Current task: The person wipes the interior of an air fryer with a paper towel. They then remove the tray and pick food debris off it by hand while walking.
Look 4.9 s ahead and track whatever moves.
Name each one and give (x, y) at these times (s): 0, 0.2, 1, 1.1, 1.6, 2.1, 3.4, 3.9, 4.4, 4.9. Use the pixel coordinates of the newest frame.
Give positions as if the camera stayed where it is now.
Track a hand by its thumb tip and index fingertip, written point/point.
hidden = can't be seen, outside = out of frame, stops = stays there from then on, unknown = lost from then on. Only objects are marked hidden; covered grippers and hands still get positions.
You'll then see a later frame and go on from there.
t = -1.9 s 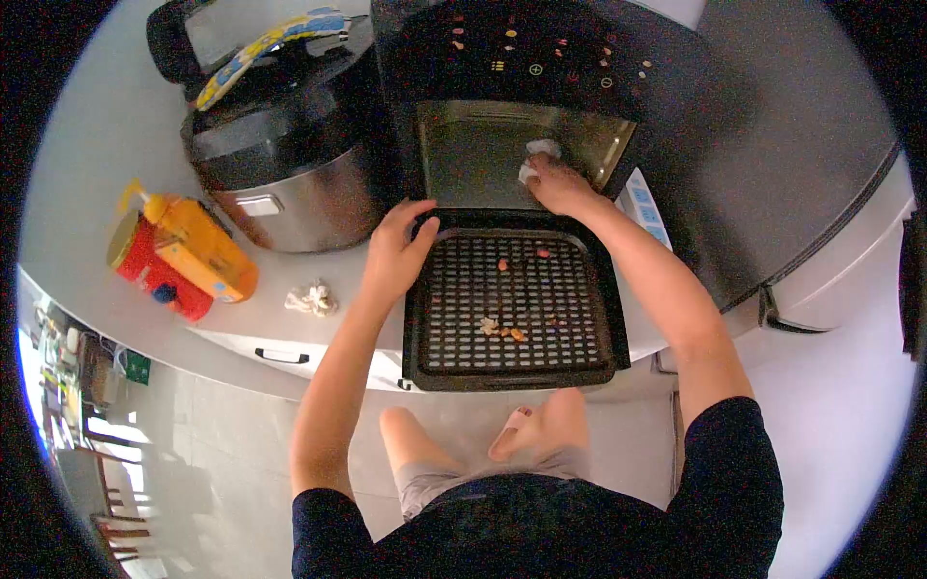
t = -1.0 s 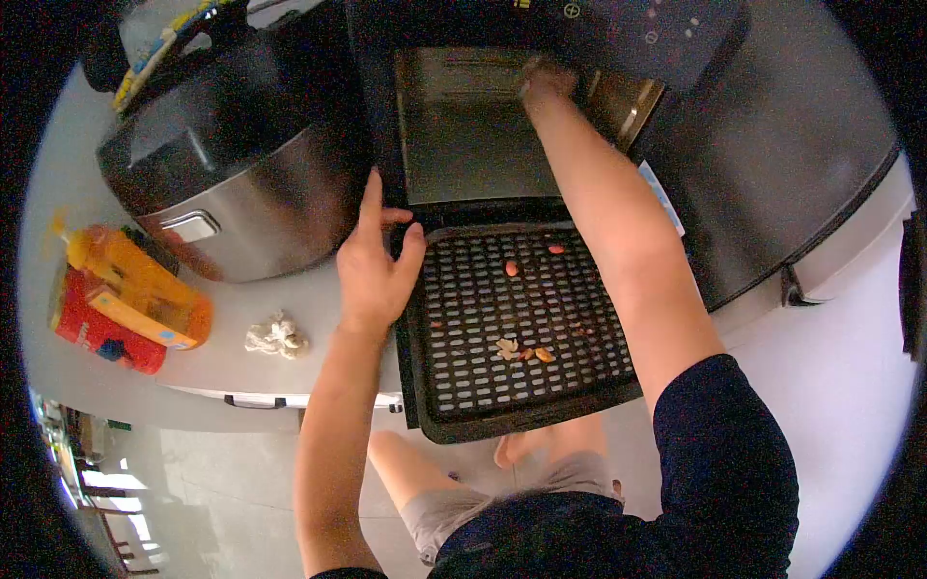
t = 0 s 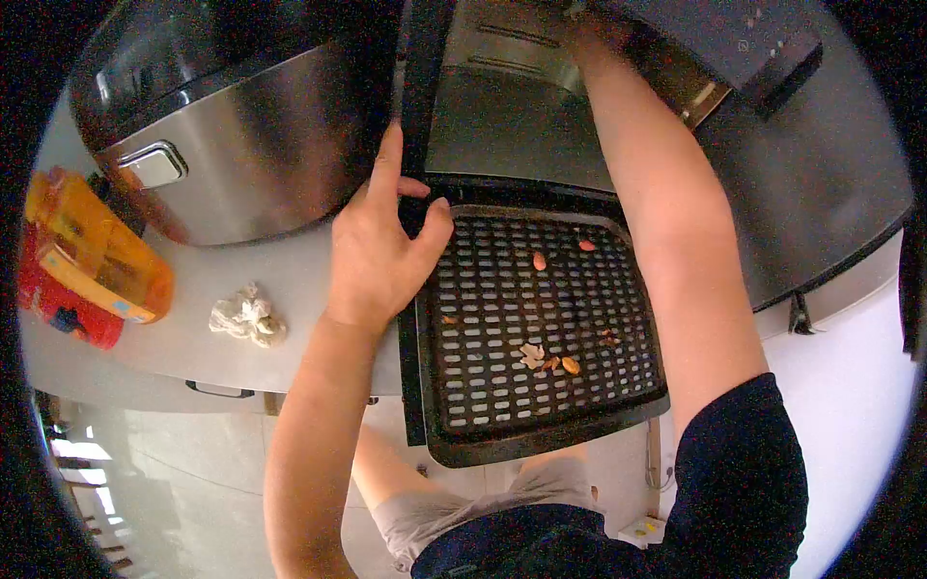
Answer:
white paper towel: (575, 10) (563, 17) (471, 77) (472, 61) (463, 59) (469, 13) hidden (516, 18) (551, 28) (470, 15)
right hand: outside outside (466, 69)/(442, 63) (473, 44)/(440, 46) (465, 37)/(439, 37) (461, 53)/(442, 22) outside (472, 27)/(481, 15) (488, 34)/(508, 27) (474, 41)/(481, 20)

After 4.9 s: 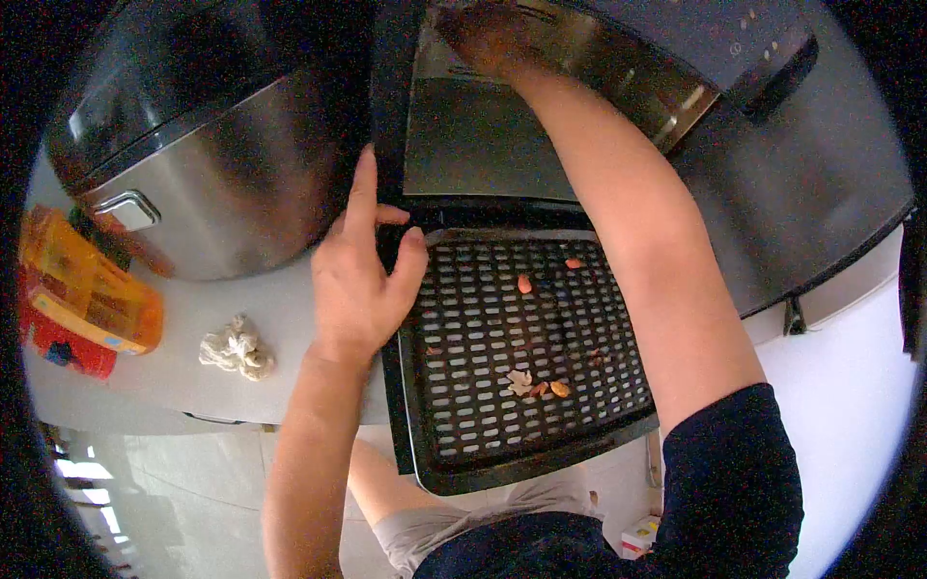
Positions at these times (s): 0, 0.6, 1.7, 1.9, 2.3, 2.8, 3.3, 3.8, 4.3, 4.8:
white paper towel: (446, 26) (591, 68) (653, 116) (672, 117) (682, 122) (701, 130) (671, 191) (683, 113) (627, 194) (654, 192)
left hand: (406, 231)/(365, 148) (410, 228)/(365, 148) (405, 232)/(363, 153) (405, 233)/(364, 151) (409, 240)/(369, 155) (405, 238)/(367, 157) (405, 233)/(366, 156) (410, 232)/(372, 155) (630, 202)/(583, 119) (672, 191)/(650, 166)
right hand: (451, 53)/(458, 31) (603, 70)/(614, 52) (654, 170)/(663, 147) (672, 162)/(675, 143) (683, 185)/(684, 167) (707, 172)/(703, 158) (678, 214)/(672, 197) (716, 158)/(715, 141) (660, 191)/(642, 172) (664, 192)/(647, 186)

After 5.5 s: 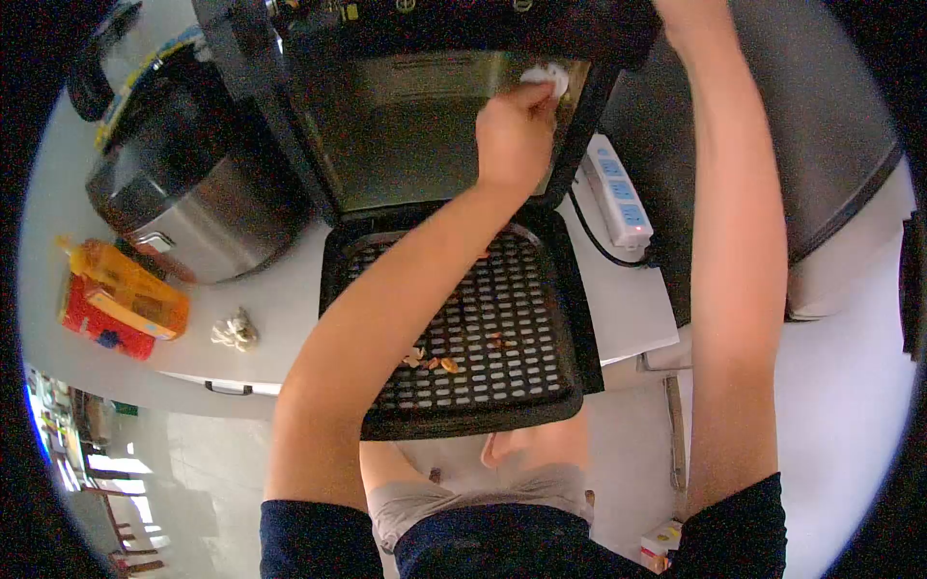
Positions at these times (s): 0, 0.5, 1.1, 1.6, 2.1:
white paper towel: (546, 78) (555, 53) (496, 65) (487, 68) (520, 77)
left hand: (556, 94)/(555, 81) (560, 71)/(568, 63) (422, 28)/(450, 16) (421, 32)/(442, 17) (503, 45)/(520, 39)

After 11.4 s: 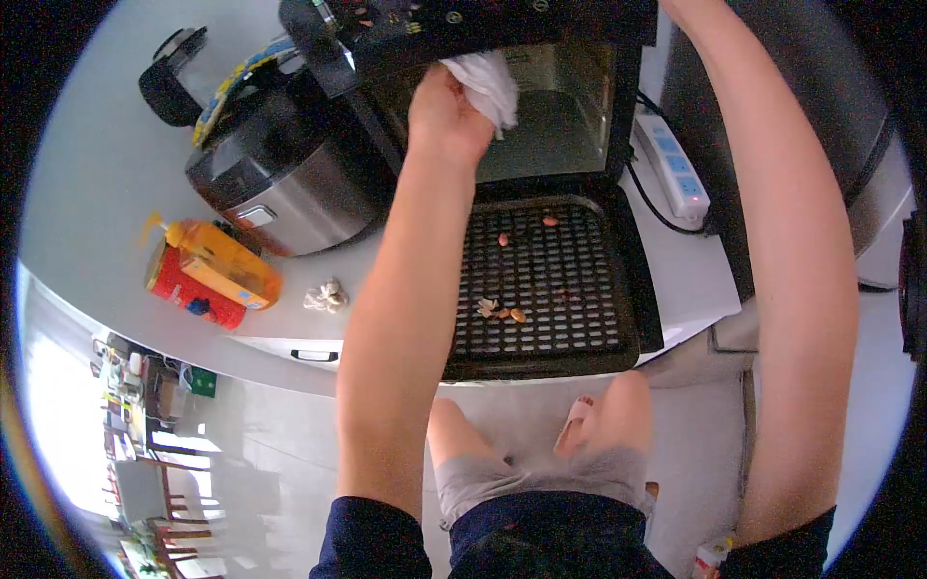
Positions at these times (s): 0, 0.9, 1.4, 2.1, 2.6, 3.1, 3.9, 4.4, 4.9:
white paper towel: (487, 87) (435, 163) (444, 164) (396, 101) (401, 146) (399, 115) (392, 104) (390, 90) (399, 118)
left hand: (441, 59)/(463, 44) (388, 134)/(426, 118) (388, 154)/(407, 146) (441, 226)/(385, 166) (426, 234)/(395, 174) stops
right hand: outside outside (461, 143)/(450, 146) (397, 106)/(400, 104) (405, 142)/(396, 128) (410, 118)/(402, 111) (397, 113)/(391, 103) (398, 100)/(393, 93) (406, 119)/(402, 115)

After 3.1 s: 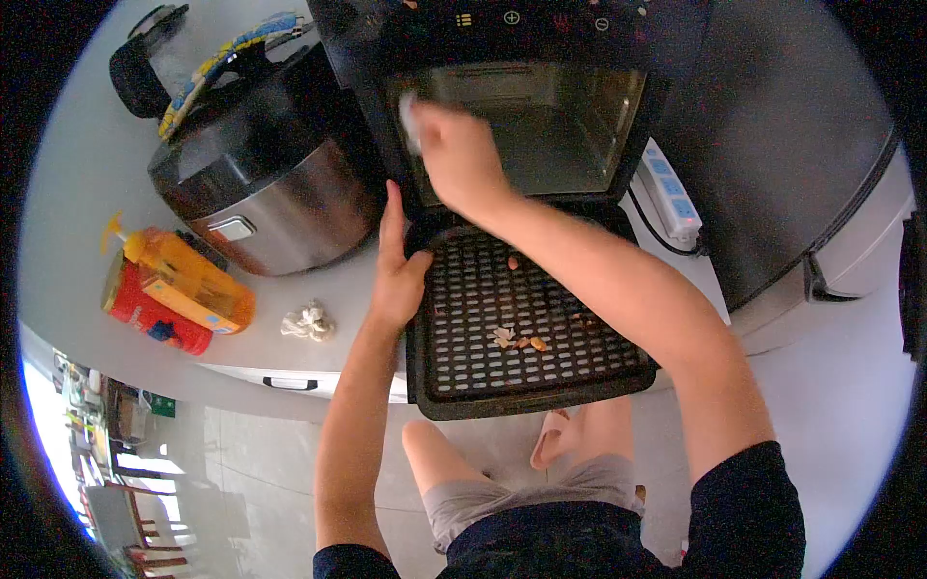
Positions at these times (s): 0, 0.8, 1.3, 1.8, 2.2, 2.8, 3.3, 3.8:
white paper towel: (410, 119) (406, 106) (400, 90) (409, 122) hidden hidden hidden hidden
right hand: (423, 124)/(412, 114) (412, 117)/(404, 105) (409, 101)/(402, 93) (417, 124)/(411, 120) (413, 90)/(411, 76) (424, 94)/(427, 79) (447, 60)/(452, 42) (478, 67)/(484, 48)

